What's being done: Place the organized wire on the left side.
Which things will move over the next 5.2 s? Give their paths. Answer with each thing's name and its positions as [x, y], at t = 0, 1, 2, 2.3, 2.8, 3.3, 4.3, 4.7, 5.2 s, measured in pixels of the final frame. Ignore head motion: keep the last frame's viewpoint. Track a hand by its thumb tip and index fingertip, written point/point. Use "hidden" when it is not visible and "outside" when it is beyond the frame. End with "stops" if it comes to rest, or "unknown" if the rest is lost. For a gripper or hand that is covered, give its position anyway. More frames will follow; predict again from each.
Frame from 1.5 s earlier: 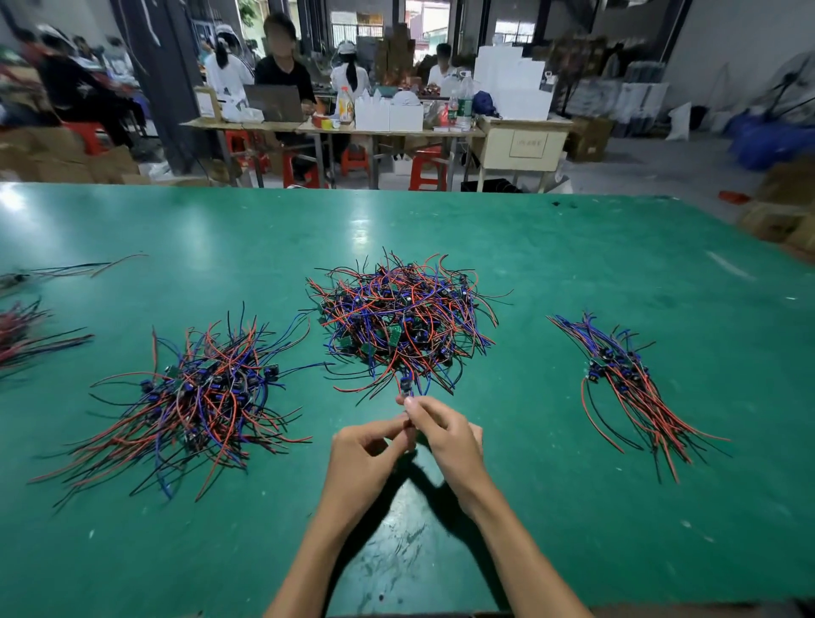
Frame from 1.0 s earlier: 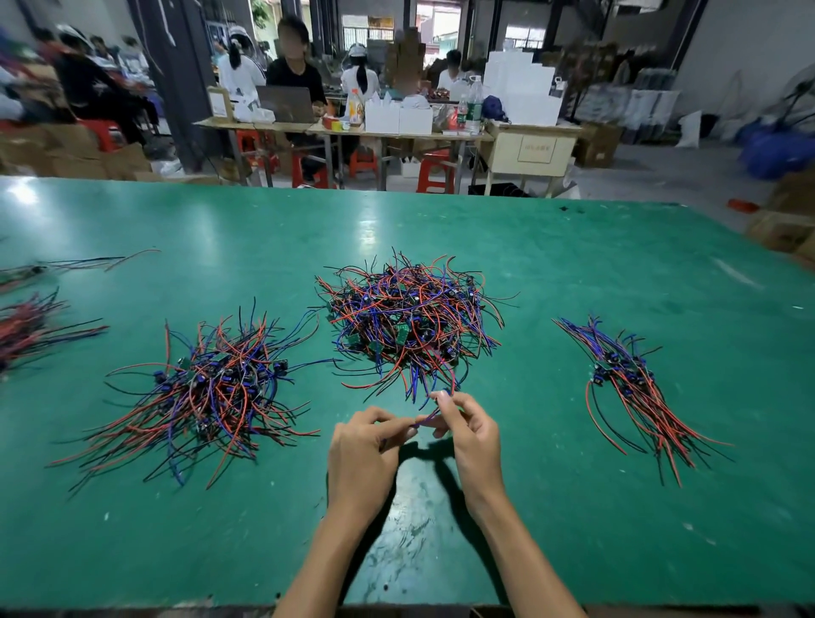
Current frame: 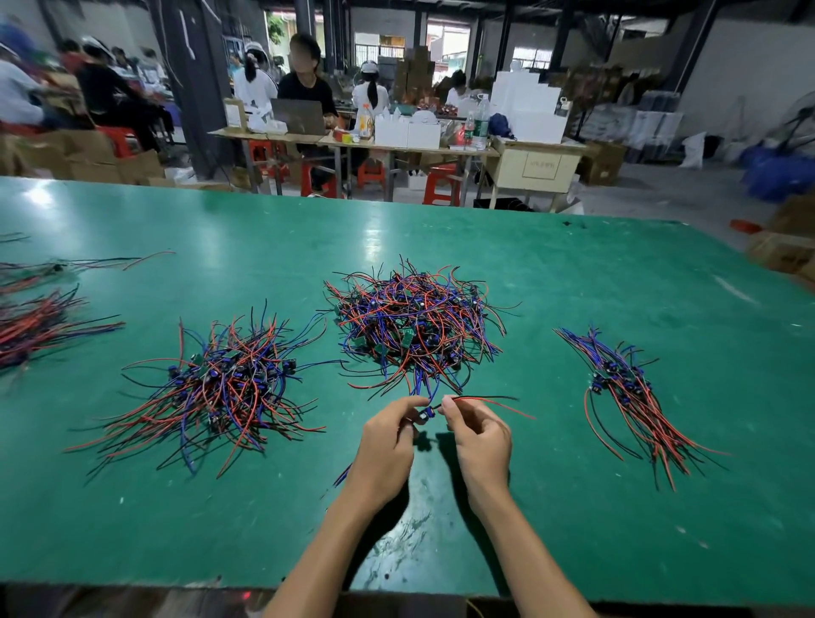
small circuit board with red, black and blue wires: [428, 413] [435, 416] [412, 438] [412, 439] [413, 436] [415, 436] [415, 436] [444, 425] [461, 401]
left hand: [405, 429]/[429, 404] [432, 414]/[437, 417] [431, 427]/[435, 435] [430, 429]/[434, 436] [431, 425]/[436, 432] [432, 426]/[436, 431] [436, 428]/[438, 435] [436, 427]/[434, 438] [438, 416]/[433, 455]
right hand: [445, 400]/[444, 410] [450, 406]/[436, 413] [470, 393]/[456, 386] [477, 392]/[464, 385] [455, 398]/[438, 402] [449, 407]/[437, 413] [468, 398]/[450, 410] [471, 394]/[460, 392] [469, 401]/[472, 408]

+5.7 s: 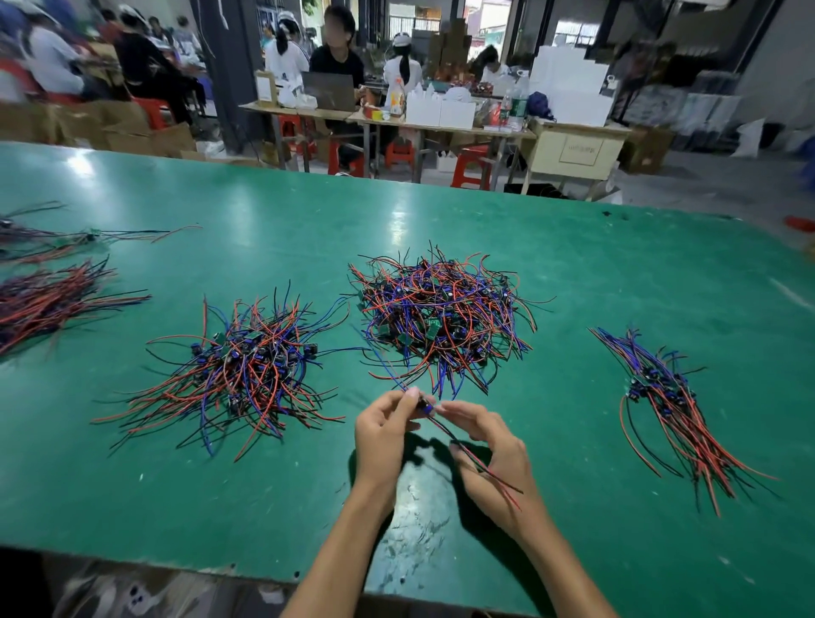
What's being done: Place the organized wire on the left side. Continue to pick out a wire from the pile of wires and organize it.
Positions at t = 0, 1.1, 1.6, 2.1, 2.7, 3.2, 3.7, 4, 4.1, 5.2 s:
small circuit board with red, black and blue wires: [424, 406] [457, 450] [456, 454] [470, 431] [503, 413] [487, 406] [491, 398] [491, 406] [491, 407] hidden
left hand: [415, 391]/[428, 403] [463, 433]/[469, 449] [467, 439]/[469, 454] [461, 435]/[469, 450] [415, 409]/[427, 428] [392, 384]/[404, 396] [397, 393]/[401, 390] [394, 386]/[397, 385] [394, 386]/[397, 385] [362, 390]/[372, 378]
right hand: [451, 450]/[442, 410] [469, 405]/[451, 407] [483, 385]/[462, 400] [492, 397]/[476, 407] [537, 395]/[517, 398] [524, 399]/[510, 396] [520, 406]/[515, 392] [529, 401]/[521, 394] [529, 402]/[520, 394] [478, 376]/[485, 375]

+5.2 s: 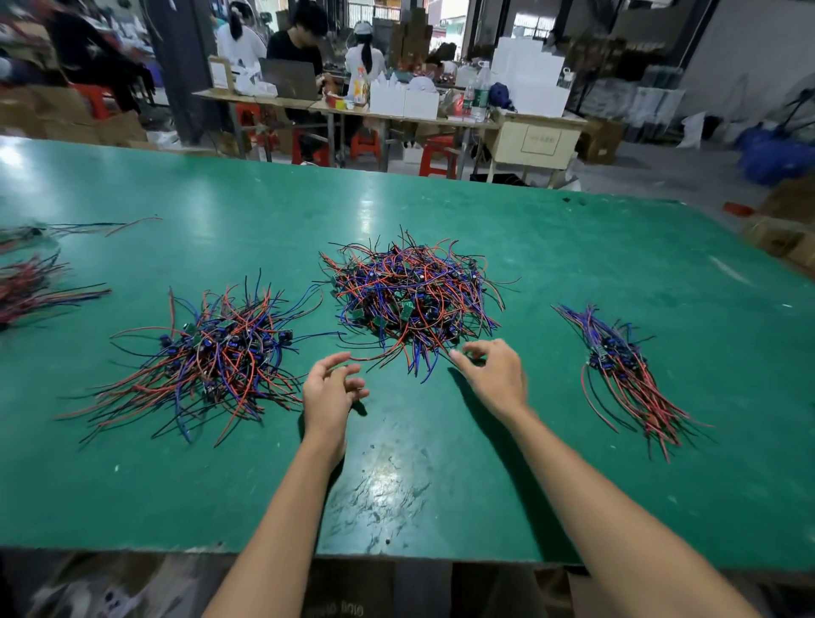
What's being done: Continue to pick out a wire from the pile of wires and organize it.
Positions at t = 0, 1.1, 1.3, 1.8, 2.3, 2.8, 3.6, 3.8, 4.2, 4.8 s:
small circuit board with red, black and blue wires: hidden [411, 335] [410, 338] [419, 341] [433, 374] [420, 392] [414, 415] [413, 420] [413, 419] [420, 422]
left hand: [340, 372]/[349, 360] [408, 371]/[413, 361] [400, 373]/[408, 366] [392, 379]/[408, 375] [408, 386]/[412, 374] [416, 383]/[415, 369] [420, 392]/[419, 392] [419, 396]/[425, 392] [420, 395]/[425, 396] [430, 402]/[432, 400]
right hand: [451, 353]/[458, 353] [441, 365]/[415, 384] [437, 340]/[418, 346] [438, 337]/[414, 340] [440, 358]/[433, 363] [426, 372]/[419, 374] [426, 375]/[429, 380] [431, 377]/[431, 377] [423, 377]/[421, 380] [440, 372]/[415, 382]

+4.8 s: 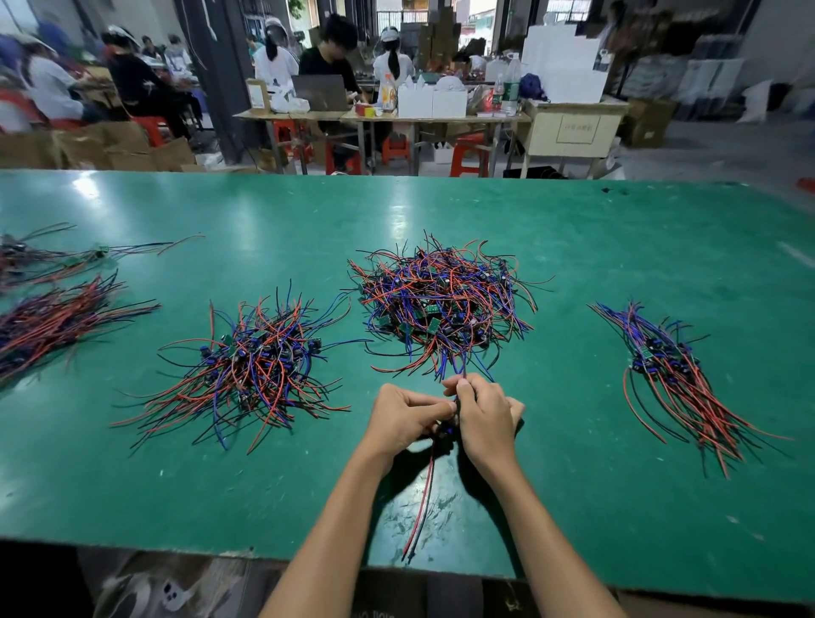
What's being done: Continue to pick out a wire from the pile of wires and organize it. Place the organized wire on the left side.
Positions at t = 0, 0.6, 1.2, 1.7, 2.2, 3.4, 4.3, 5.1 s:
small circuit board with red, black and blue wires: [446, 431] [453, 451] [412, 392] [434, 384] [456, 400] [447, 426] [454, 439] [488, 400]
left hand: [455, 409]/[457, 408] [463, 429]/[462, 434] [412, 374]/[420, 379] [427, 383]/[422, 383] [436, 379]/[458, 397] [455, 407]/[467, 423] [465, 426]/[475, 444] [449, 410]/[442, 406]
right hand: [465, 379]/[440, 389] [498, 375]/[473, 376] [458, 399]/[456, 386] [457, 385]/[453, 396] [467, 389]/[457, 404] [458, 397]/[444, 398] [527, 379]/[506, 379] [522, 376]/[507, 387]

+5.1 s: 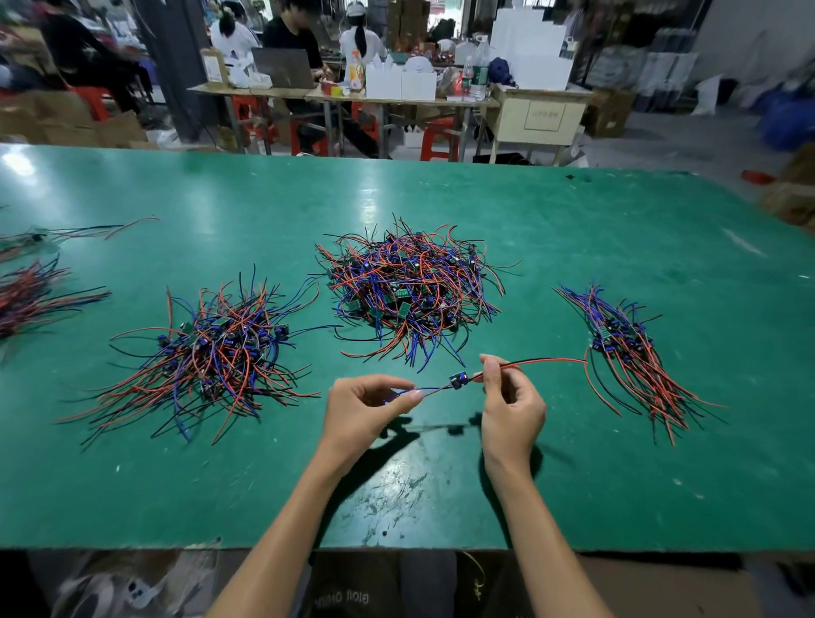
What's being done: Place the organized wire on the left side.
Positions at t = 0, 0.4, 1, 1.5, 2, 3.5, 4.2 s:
small circuit board with red, black and blue wires: [458, 381] [463, 370] [459, 383] [462, 371] [620, 312] [613, 322] [613, 322]
small circuit board with red, black and blue wires: hidden hidden hidden hidden hidden [489, 350] [412, 359]
left hand: [420, 392]/[414, 388] [395, 376]/[398, 385] [376, 365]/[375, 405] [378, 366]/[375, 378] [370, 372]/[370, 378] [410, 341]/[411, 330] [425, 362]/[420, 346]
right hand: [491, 357]/[477, 368] [497, 357]/[491, 369] [494, 355]/[486, 377] [501, 356]/[490, 356] [644, 311]/[619, 303] [499, 345]/[489, 344] [432, 369]/[425, 364]

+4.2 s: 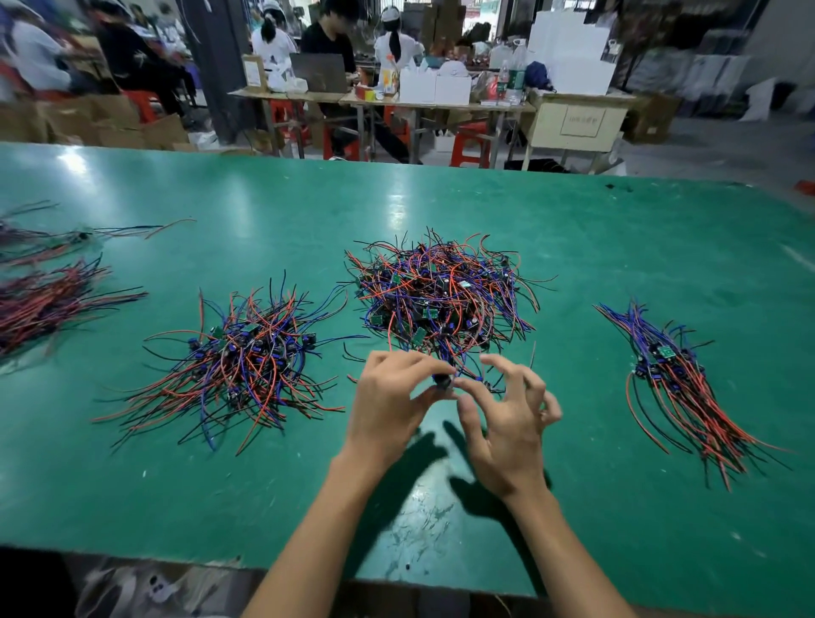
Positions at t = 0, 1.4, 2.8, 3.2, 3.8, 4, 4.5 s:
small circuit board with red, black and blue wires: [442, 380] [454, 419] [495, 385] [494, 384] [292, 317] hidden hidden
left hand: [455, 385]/[451, 367] [443, 418]/[417, 363] [417, 397]/[415, 391] [435, 396]/[435, 367] [293, 319]/[282, 319] [315, 347]/[300, 332] [486, 393]/[480, 378]
right hand: [462, 392]/[454, 384] [453, 400]/[458, 404] [524, 378]/[521, 376] [524, 375]/[523, 382] [521, 399]/[536, 375] [523, 398]/[521, 387] [523, 384]/[516, 374]

